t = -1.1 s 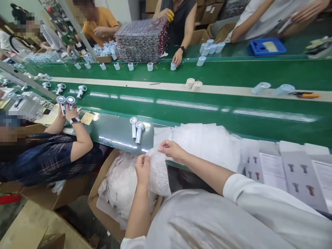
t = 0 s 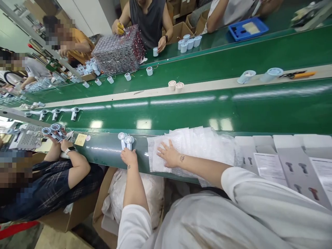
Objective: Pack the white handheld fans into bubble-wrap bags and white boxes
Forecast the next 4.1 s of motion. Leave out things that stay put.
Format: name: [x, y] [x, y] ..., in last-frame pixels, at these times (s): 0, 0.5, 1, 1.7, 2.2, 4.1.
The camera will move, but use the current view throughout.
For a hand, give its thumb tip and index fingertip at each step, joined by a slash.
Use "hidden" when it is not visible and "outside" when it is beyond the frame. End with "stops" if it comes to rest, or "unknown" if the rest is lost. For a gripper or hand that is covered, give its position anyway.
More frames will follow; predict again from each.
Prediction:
bubble-wrap bag: [157, 154] [157, 154] [157, 154] [173, 158] [200, 180] hidden
white handheld fan: [129, 143] [154, 145] stops
white handheld fan: [122, 140] [122, 140] [126, 143] [205, 186] [194, 183] hidden
left hand: [133, 150]/[128, 149] [156, 152]/[153, 153] [133, 148]/[134, 151] [167, 170]/[170, 162] [179, 170]/[181, 169] unknown
right hand: [164, 166]/[156, 155] [165, 162]/[161, 153] [176, 170]/[176, 172] [216, 194]/[205, 180] [211, 202]/[190, 169] outside

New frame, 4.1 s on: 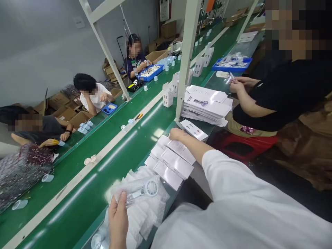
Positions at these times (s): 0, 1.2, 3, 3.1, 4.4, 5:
white product box: [181, 149] [136, 148] [152, 130] stops
flat white product box: [193, 129] [193, 129] [141, 193] [138, 196] [155, 188] [149, 186]
right hand: [170, 138]/[172, 136] [137, 141]/[138, 142] [154, 183]/[128, 166] [148, 186]/[127, 161] [135, 197]/[132, 183] outside

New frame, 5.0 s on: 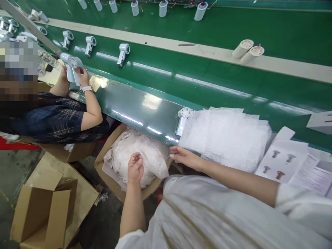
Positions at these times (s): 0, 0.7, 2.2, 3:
white handheld fan: [182, 120] [182, 120] [182, 120] [207, 136]
bubble-wrap bag: [153, 159] [168, 153] hidden [180, 114]
left hand: [141, 159]/[139, 154] [150, 151]/[144, 142] unknown
right hand: [171, 157]/[169, 150] [193, 158]/[183, 155] [203, 121]/[201, 116] [223, 138]/[207, 130]

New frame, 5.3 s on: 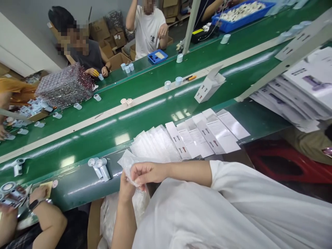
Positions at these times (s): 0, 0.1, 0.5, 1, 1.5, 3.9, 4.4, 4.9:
white handheld fan: [131, 173] [137, 170] [147, 161] [161, 117] [175, 127] [190, 86] hidden hidden
flat white product box: [176, 140] [176, 140] [179, 140] [183, 126] [185, 125] [181, 99] [198, 95] [201, 87]
bubble-wrap bag: [130, 166] [137, 169] [142, 160] [155, 118] [170, 127] [190, 85] hidden hidden
right hand: [138, 183]/[134, 179] [145, 188]/[141, 183] [181, 124]/[182, 122] [185, 120]/[183, 119] [183, 134]/[177, 118] [193, 96]/[190, 84] [199, 94]/[197, 85] unknown

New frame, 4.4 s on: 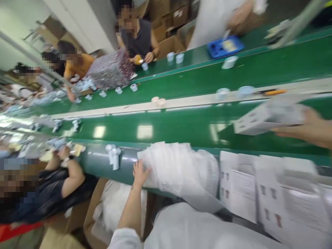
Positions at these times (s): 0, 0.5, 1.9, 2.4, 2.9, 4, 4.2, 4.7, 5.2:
flat white product box: [267, 116] [284, 106] stops
white handheld fan: [116, 158] [114, 158] [167, 208] [177, 198] [182, 198] [204, 176] [201, 160] [241, 108] [253, 110]
bubble-wrap bag: [147, 169] [147, 169] [149, 161] [156, 150] [167, 165] [174, 158] [172, 145] [205, 108] [220, 109]
white product box: [238, 185] [238, 185] [238, 185] [238, 185] [238, 185] [289, 179] [283, 166] [230, 119] [244, 119]
left hand: [145, 169]/[139, 162] [119, 164]/[116, 167] [149, 189]/[151, 191] [159, 198]/[163, 201] [167, 187]/[173, 184] [195, 173]/[189, 162] [188, 152]/[180, 142] [230, 110]/[235, 107] [248, 110]/[259, 112]

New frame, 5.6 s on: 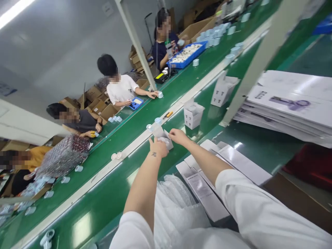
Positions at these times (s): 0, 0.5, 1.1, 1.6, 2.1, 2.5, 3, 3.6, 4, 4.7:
white product box: [164, 141] [171, 136] stops
white handheld fan: hidden outside outside [119, 235] [174, 190] [167, 204] [169, 237] outside outside outside
white product box: hidden [183, 203] [183, 203] [196, 185] [186, 171] [197, 170] stops
bubble-wrap bag: outside outside outside outside outside outside [139, 246] [136, 244] outside outside
left hand: [170, 150]/[166, 141] [102, 245]/[102, 245] outside [128, 243]/[128, 238] [170, 193]/[169, 184] [153, 211]/[156, 202] outside outside outside outside

